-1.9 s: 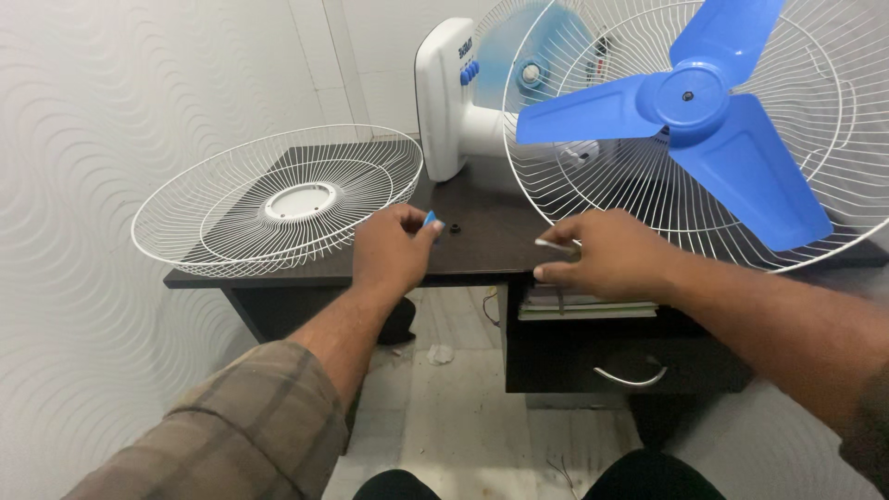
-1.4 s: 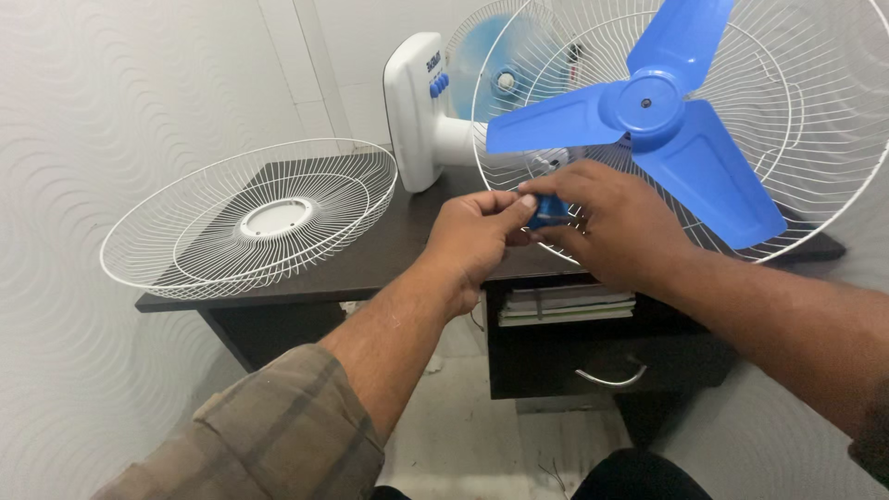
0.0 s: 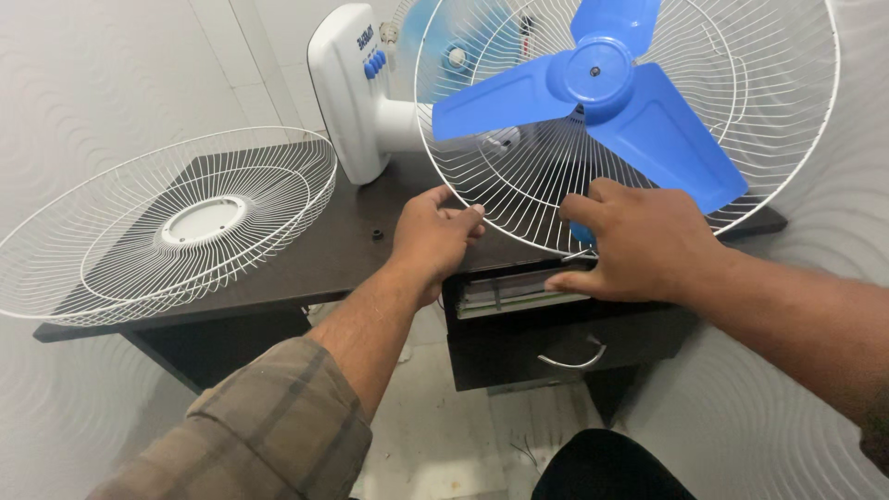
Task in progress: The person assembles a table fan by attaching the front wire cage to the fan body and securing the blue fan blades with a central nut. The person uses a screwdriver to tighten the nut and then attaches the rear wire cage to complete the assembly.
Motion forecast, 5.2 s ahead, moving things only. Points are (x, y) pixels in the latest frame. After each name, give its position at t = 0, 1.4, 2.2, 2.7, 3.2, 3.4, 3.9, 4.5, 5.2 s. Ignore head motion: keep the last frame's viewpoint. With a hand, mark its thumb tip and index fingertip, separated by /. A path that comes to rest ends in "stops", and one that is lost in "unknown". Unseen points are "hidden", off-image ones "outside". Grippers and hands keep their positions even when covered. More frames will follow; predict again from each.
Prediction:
blue plastic blade nut: (582, 232) (633, 93) (628, 189) (611, 191) (511, 223) (476, 232) (376, 242) (348, 248) (336, 242)
yellow-handled screwdriver: (586, 254) (628, 105) (623, 200) (604, 203) (521, 227) (492, 232) (475, 243) (473, 244) (457, 254)
white table fan body with rear wire cage: (553, 133) (536, 106) (545, 134) stops
blue three-blade fan propeller: (596, 75) (589, 41) (583, 81) stops
left hand: (482, 209)/(466, 190) (486, 164)/(422, 118) (482, 228)/(461, 188) (482, 228)/(430, 201) (480, 240)/(473, 230) (476, 237)/(483, 235) (381, 251)/(378, 243) (369, 253)/(360, 227) (451, 277)/(440, 253)
right hand: (561, 283)/(573, 217) (588, 125)/(623, 69) (609, 218)/(610, 142) (603, 216)/(610, 146) (520, 248)/(526, 183) (470, 255)/(484, 190) (470, 267)/(460, 236) (459, 263)/(460, 262) (448, 209)/(448, 242)

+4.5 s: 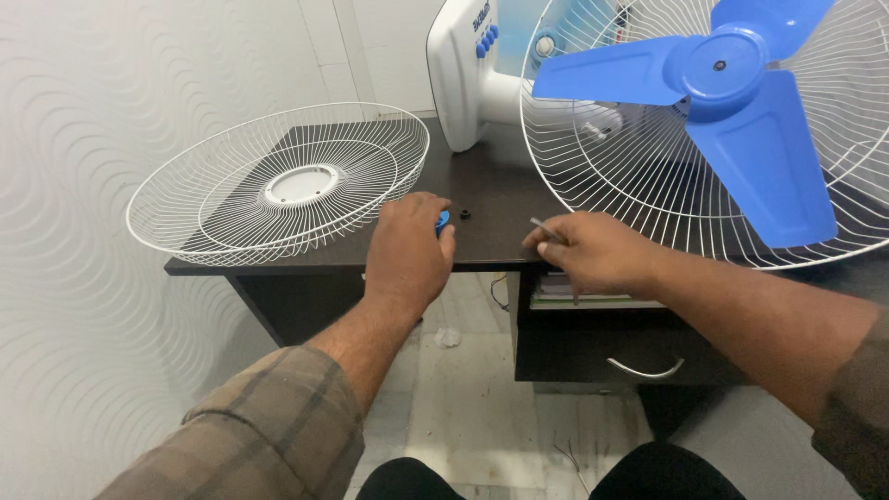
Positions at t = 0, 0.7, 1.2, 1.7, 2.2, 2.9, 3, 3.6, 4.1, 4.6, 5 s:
yellow-handled screwdriver: (553, 233) (541, 239) (486, 221) (479, 217) (493, 205) stops
white table fan body with rear wire cage: (657, 126) (657, 126) (657, 126) (657, 126) (657, 126) (652, 121) (654, 122) (648, 116) (649, 102) (644, 110) (645, 110)
blue three-blade fan propeller: (720, 69) (720, 69) (720, 69) (720, 69) (722, 62) (718, 63) (718, 63) (715, 60) (715, 40) (709, 49) (706, 56)
left hand: (452, 229)/(446, 202) (534, 262)/(522, 237) (468, 240)/(458, 230) (472, 237)/(455, 222) (566, 210)/(516, 184) (565, 206)/(550, 181) (565, 210)/(551, 181) (567, 207)/(550, 180) (560, 174)/(545, 153) (560, 173)/(548, 156) (555, 178)/(544, 162)
right hand: (539, 250)/(537, 250) (540, 193)/(531, 227) (590, 238)/(596, 220) (641, 232)/(647, 205) (714, 193)/(717, 90) (720, 199)/(707, 93) (729, 197)/(709, 93) (686, 202)/(696, 84) (692, 159)/(697, 52) (704, 155)/(704, 61) (708, 164)/(697, 69)

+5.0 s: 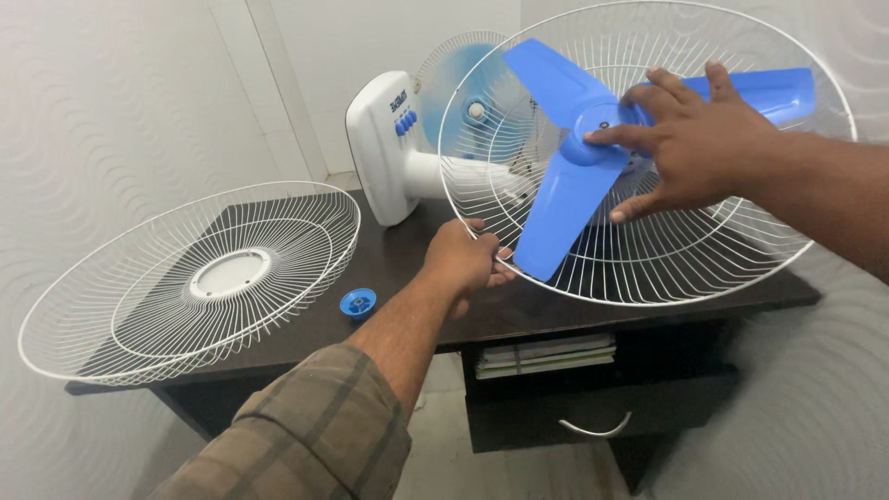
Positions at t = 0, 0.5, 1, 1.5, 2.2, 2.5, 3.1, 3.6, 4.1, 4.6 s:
white table fan body with rear wire cage: (563, 176) (558, 169) (539, 163) (535, 163) (539, 164) (555, 175) (568, 189) (561, 199) stops
blue three-blade fan propeller: (603, 132) (593, 117) (580, 110) (589, 111) (591, 119) (597, 136) (610, 148) (604, 161) stops
left hand: (490, 242)/(481, 224) (479, 189)/(491, 202) (473, 167)/(464, 181) (474, 161)/(467, 175) (465, 175)/(453, 177) (484, 239)/(459, 222) (508, 279)/(467, 258) (500, 282)/(463, 239) (454, 269)/(429, 222) (406, 289)/(384, 239)
right hand: (625, 222)/(604, 137) (605, 182)/(596, 107) (604, 158)/(593, 97) (600, 158)/(614, 98) (584, 173)/(606, 98) (586, 217)/(618, 142) (613, 254)/(632, 169) (615, 268)/(625, 201) (631, 261)/(636, 195) (628, 255)/(638, 189)

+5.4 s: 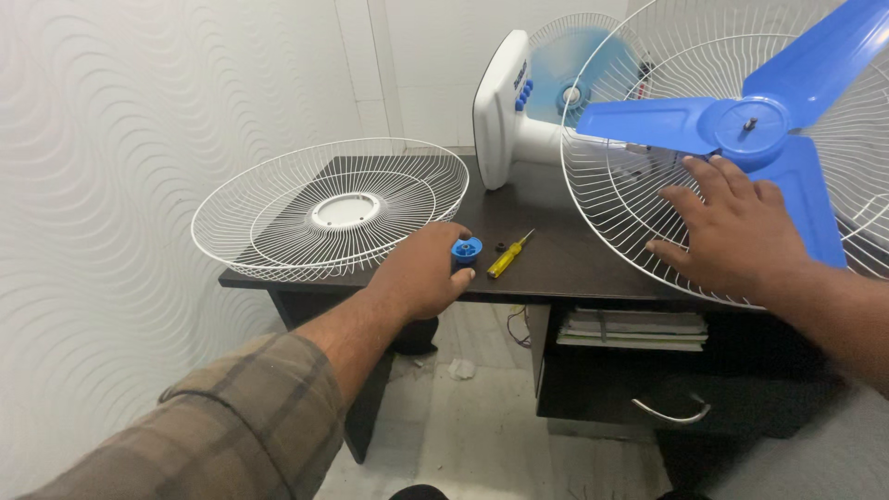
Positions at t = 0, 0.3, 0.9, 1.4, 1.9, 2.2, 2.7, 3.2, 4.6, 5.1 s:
blue plastic blade nut: (467, 251) (467, 251) (465, 249) (518, 216) (646, 235) (672, 234) (701, 212) (747, 151) (719, 129) (719, 129)
left hand: (469, 275)/(463, 238) (466, 286)/(461, 246) (454, 285)/(460, 265) (511, 271)/(515, 233) (636, 287)/(633, 245) (662, 275)/(662, 239) (655, 267)/(642, 221) (562, 289)/(578, 238) (569, 273)/(576, 216) (563, 273)/(568, 220)
right hand: (657, 246)/(671, 187) (634, 249)/(642, 193) (631, 254)/(640, 200) (643, 263)/(654, 220) (659, 259)/(671, 205) (670, 265)/(682, 216) (699, 244)/(694, 209) (744, 172)/(737, 146) (723, 143)/(717, 111) (723, 139)/(724, 117)

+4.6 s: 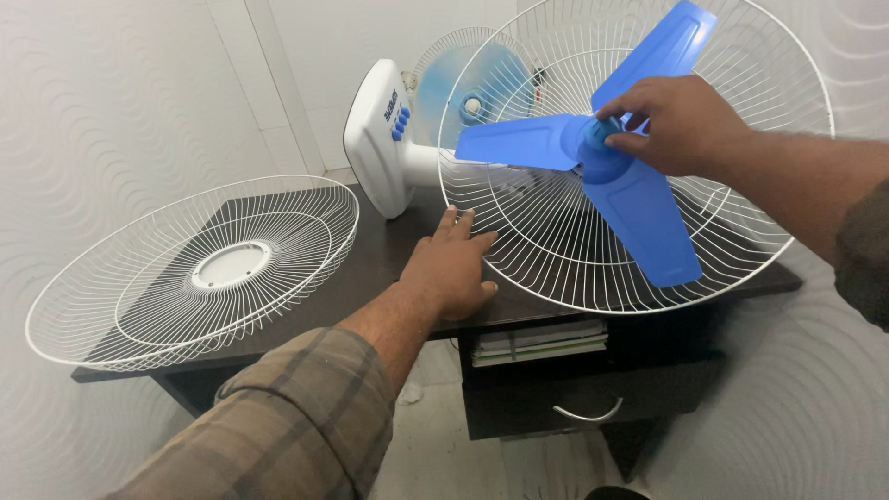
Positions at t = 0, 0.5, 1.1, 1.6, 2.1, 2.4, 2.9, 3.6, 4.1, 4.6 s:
left hand: (491, 291)/(491, 232) (485, 291)/(483, 237) (475, 284)/(472, 230) (474, 285)/(471, 229) (475, 282)/(471, 226) (475, 283)/(471, 228) (475, 283)/(473, 229) (477, 284)/(473, 229) (476, 283)/(467, 225) (477, 284)/(466, 227)

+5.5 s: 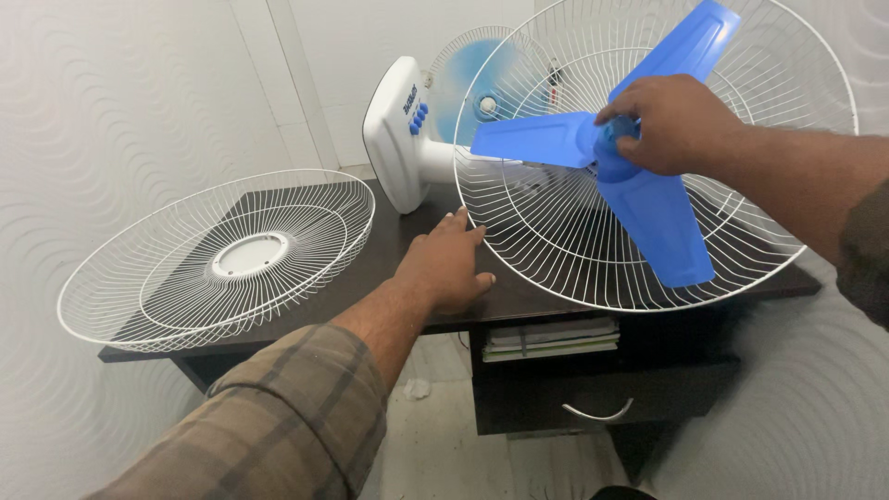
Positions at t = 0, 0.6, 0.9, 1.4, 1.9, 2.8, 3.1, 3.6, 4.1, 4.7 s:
right hand: (620, 144)/(605, 118) (632, 143)/(620, 94) (620, 142)/(636, 118) (621, 140)/(632, 112) (617, 144)/(637, 114) (624, 138)/(633, 99) (629, 135)/(619, 110) (623, 137)/(632, 111) (620, 142)/(627, 119) (619, 139)/(625, 116)

